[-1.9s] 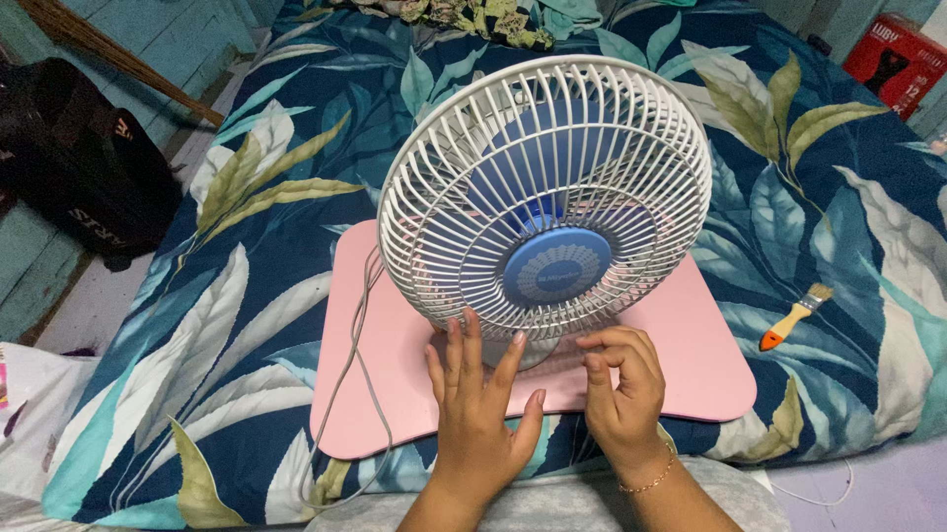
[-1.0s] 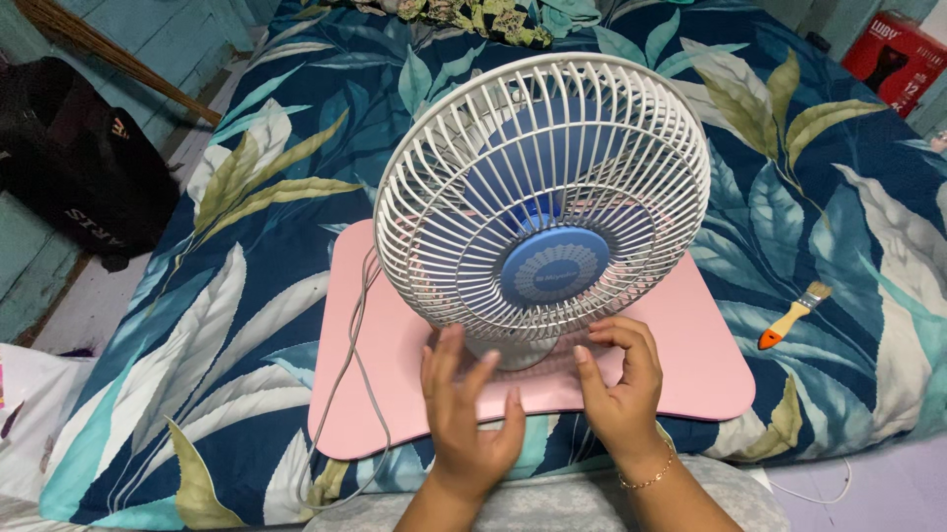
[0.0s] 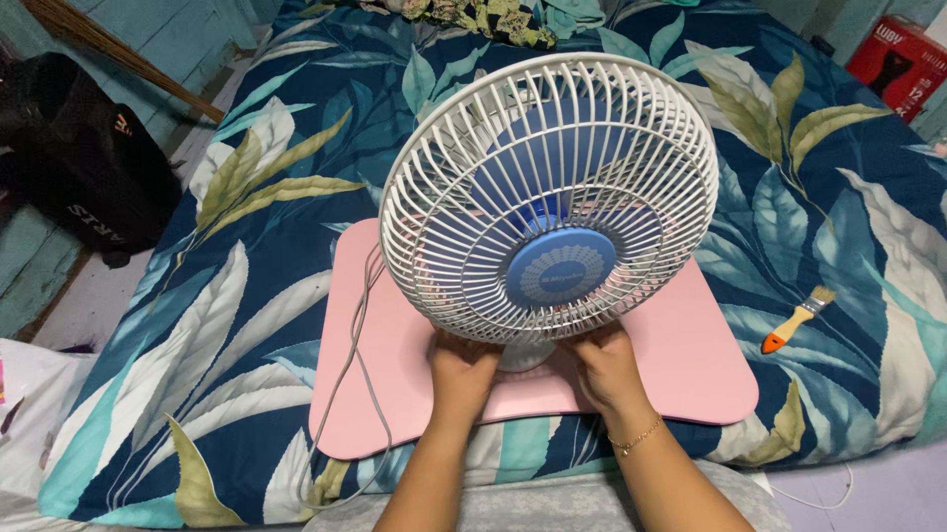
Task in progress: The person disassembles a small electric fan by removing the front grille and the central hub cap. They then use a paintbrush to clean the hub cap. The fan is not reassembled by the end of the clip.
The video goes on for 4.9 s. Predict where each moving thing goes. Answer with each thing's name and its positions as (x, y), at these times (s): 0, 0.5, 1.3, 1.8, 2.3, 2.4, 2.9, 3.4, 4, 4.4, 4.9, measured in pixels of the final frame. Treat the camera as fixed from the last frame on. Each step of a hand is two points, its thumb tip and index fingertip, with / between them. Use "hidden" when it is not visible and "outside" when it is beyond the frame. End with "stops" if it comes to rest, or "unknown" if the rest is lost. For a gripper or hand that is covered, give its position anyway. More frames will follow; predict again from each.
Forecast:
left hand: (502, 342)/(483, 315) (502, 342)/(486, 301) (492, 346)/(487, 304) (503, 348)/(494, 304) (517, 345)/(505, 301) (518, 345)/(504, 301) (517, 348)/(504, 302) (491, 342)/(473, 293) (411, 309)/(410, 271) (431, 307)/(399, 246) (427, 288)/(435, 256)
right hand: (570, 339)/(573, 302) (566, 309)/(568, 270) (567, 296)/(568, 269) (566, 317)/(577, 295) (593, 352)/(570, 343) (592, 345)/(570, 339) (604, 335)/(580, 349) (600, 343)/(605, 325) (477, 377)/(517, 351) (437, 338)/(413, 293) (430, 330)/(398, 289)

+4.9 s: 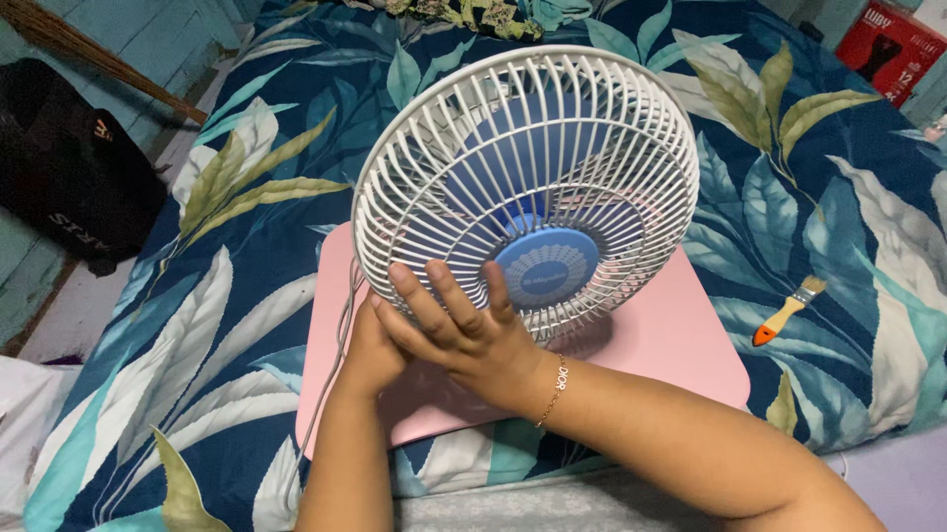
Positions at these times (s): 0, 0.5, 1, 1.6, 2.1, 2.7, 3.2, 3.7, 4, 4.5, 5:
white front fan grille with blue centre: (536, 228) (538, 230) (545, 224) (540, 225) (539, 222) (546, 224) (543, 225) (549, 212) (549, 211) (545, 206) (553, 218)
left hand: (412, 298)/(420, 264) (418, 292)/(423, 264) (406, 334)/(397, 255) (394, 299)/(395, 215) (410, 302)/(390, 213) (423, 310)/(393, 221) (428, 316)/(407, 240) (440, 315)/(424, 251) (440, 315)/(422, 257) (438, 322)/(423, 259) (450, 326)/(415, 255)
right hand: (414, 342)/(380, 302) (414, 337)/(386, 304) (419, 333)/(392, 301) (433, 329)/(386, 299) (433, 325)/(409, 315) (413, 329)/(398, 320) (420, 340)/(467, 273) (440, 323)/(468, 261) (440, 324)/(454, 273) (442, 326)/(445, 276) (412, 325)/(482, 240)

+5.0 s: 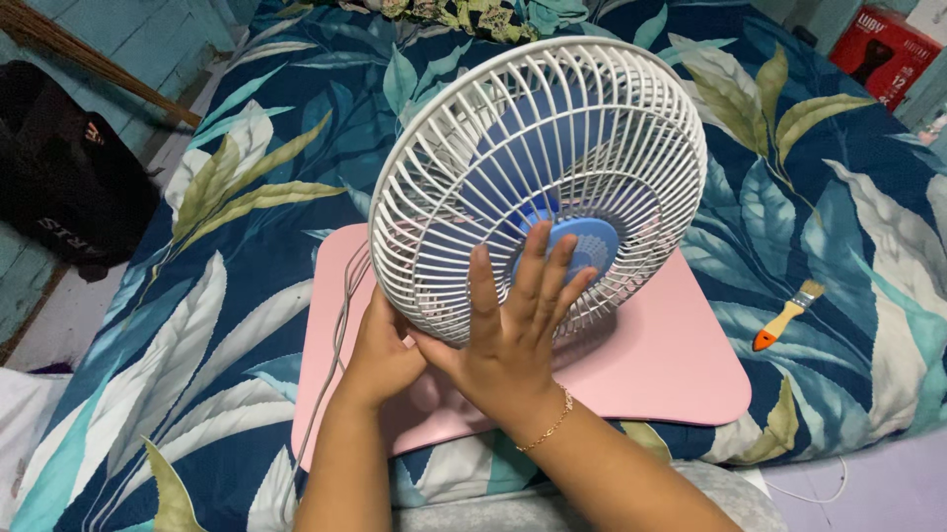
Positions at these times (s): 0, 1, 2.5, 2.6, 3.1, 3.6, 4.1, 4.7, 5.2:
left hand: (450, 331)/(414, 260) (379, 279)/(403, 231) (418, 296)/(413, 213) (419, 294)/(413, 210) (408, 293)/(410, 208) (388, 306)/(401, 212) (377, 205)/(411, 161) (380, 215)/(425, 168) (379, 209)/(420, 173)
right hand: (411, 332)/(482, 245) (415, 319)/(452, 252) (397, 302)/(430, 205) (402, 297)/(428, 204) (401, 294)/(413, 205) (404, 313)/(408, 233) (422, 308)/(398, 259) (415, 289)/(395, 256) (409, 290)/(399, 264)

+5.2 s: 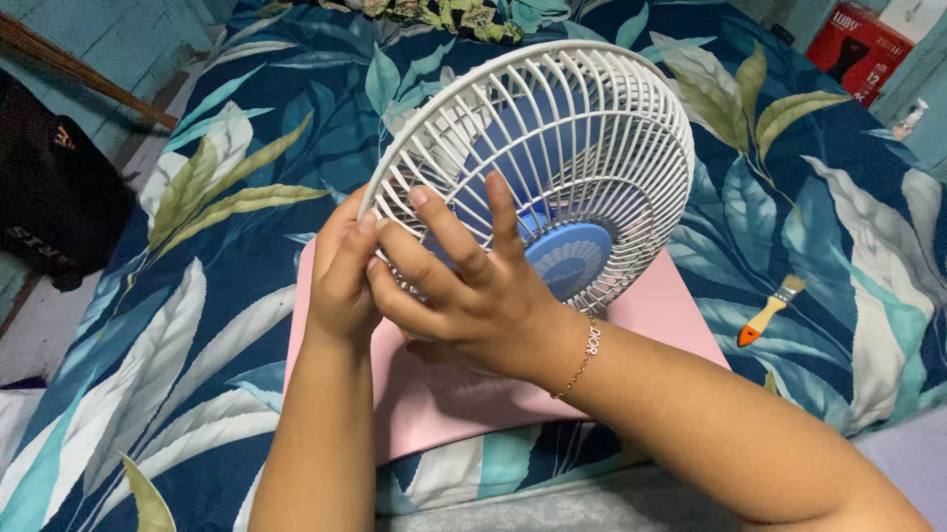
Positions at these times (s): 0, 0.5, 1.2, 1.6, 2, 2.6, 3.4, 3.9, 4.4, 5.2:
small white electric fan with blue blades: (527, 198) (517, 205) (517, 218) (519, 216) (518, 218) (520, 220) (527, 216) (525, 224) (528, 222) (512, 216)
white front fan grille with blue centre: (546, 223) (526, 232) (524, 246) (526, 246) (525, 247) (528, 249) (535, 247) (531, 254) (534, 251) (519, 247)
left hand: (367, 218)/(409, 180) (345, 217)/(388, 177) (447, 105)/(464, 123) (468, 92)/(475, 133) (476, 86)/(484, 128) (500, 96)/(493, 122) (495, 84)/(499, 99) (548, 92)/(514, 106) (545, 89)/(521, 101) (675, 235)/(708, 137)
right hand: (399, 300)/(389, 274) (440, 272)/(484, 148) (635, 88)/(588, 117) (624, 93)/(586, 114) (615, 95)/(565, 109) (571, 87)/(558, 118) (479, 280)/(535, 113) (458, 295)/(523, 124) (449, 282)/(517, 127) (689, 175)/(655, 135)

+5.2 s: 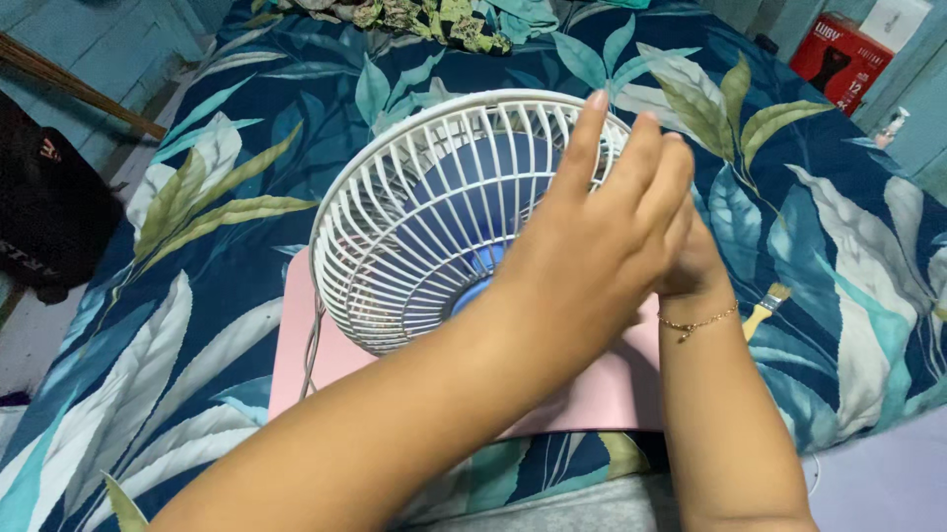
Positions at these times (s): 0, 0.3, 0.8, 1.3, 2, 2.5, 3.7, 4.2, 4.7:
left hand: (647, 256)/(675, 160) (638, 244)/(665, 174) (631, 243)/(664, 171) (658, 162)/(652, 120) (621, 167)/(598, 149) (620, 166)/(596, 145) (632, 179)/(597, 146) (638, 174)/(605, 148) (628, 172)/(609, 143)
right hand: (664, 191)/(631, 151) (635, 197)/(614, 162) (666, 189)/(634, 171) (677, 214)/(625, 198) (661, 210)/(607, 202) (660, 209)/(607, 199) (657, 261)/(602, 222) (660, 260)/(614, 219) (633, 296)/(597, 238)

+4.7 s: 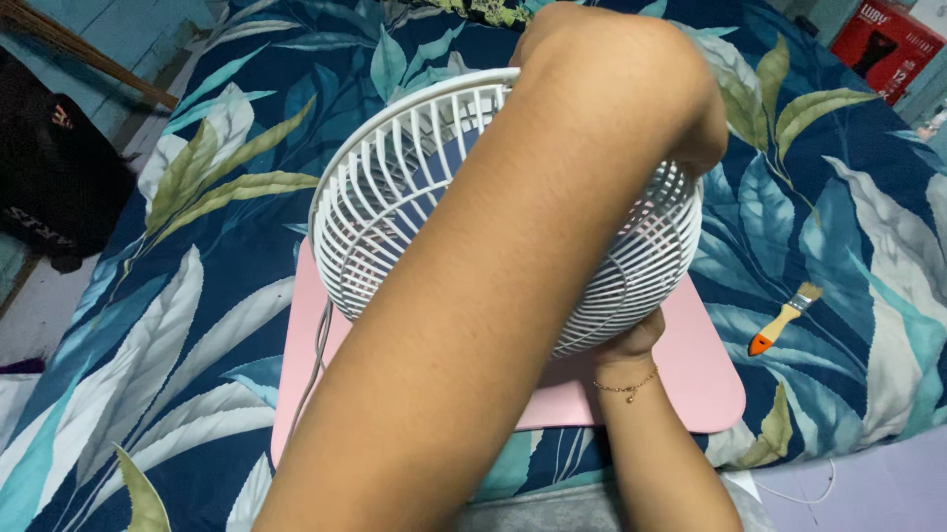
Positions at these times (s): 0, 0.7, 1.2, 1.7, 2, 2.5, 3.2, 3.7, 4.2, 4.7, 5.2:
left hand: (667, 153)/(646, 122) (520, 307)/(472, 277) (650, 415)/(663, 373) (666, 351)/(689, 307) (664, 349)/(685, 306) (667, 346)/(686, 308) (684, 315)/(696, 258) (683, 316)/(699, 262) (665, 332)/(683, 283) (689, 358)/(725, 306) (466, 329)/(315, 259)
right hand: (656, 286)/(619, 224) (640, 283)/(604, 249) (614, 307)/(614, 241) (665, 264)/(640, 234) (650, 263)/(626, 228) (654, 268)/(631, 225) (715, 228)/(667, 153) (705, 243)/(664, 165) (689, 241)/(657, 174) (704, 225)/(697, 169) (600, 333)/(671, 248)

